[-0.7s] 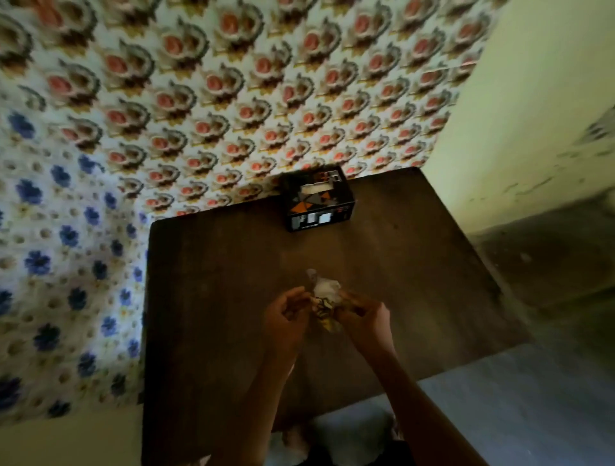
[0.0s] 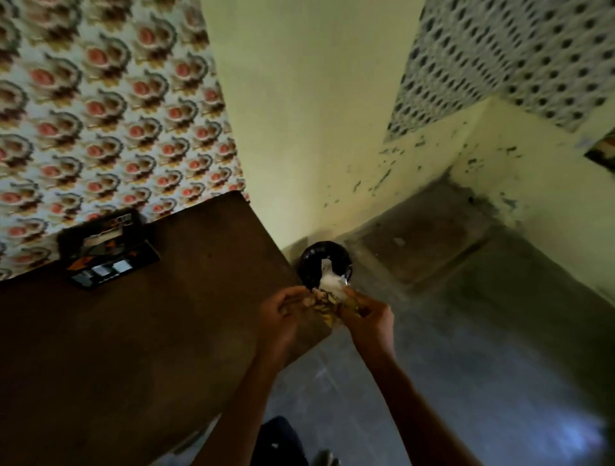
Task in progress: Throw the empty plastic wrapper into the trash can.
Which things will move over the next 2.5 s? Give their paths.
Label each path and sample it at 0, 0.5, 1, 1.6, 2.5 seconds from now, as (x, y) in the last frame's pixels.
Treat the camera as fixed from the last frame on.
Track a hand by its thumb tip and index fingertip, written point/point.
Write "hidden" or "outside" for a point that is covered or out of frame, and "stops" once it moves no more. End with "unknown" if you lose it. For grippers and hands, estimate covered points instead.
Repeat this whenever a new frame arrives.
crumpled yellow and clear plastic wrapper: (329, 296) (391, 227) (361, 219) (329, 264) (322, 266)
left hand: (305, 306)/(306, 294) (363, 241)/(365, 233) (349, 226)/(348, 222) (322, 275)/(313, 280) (328, 272)/(321, 274)
right hand: (338, 309)/(339, 296) (392, 241)/(397, 226) (366, 226)/(365, 219) (333, 265)/(333, 266) (331, 265)/(328, 265)

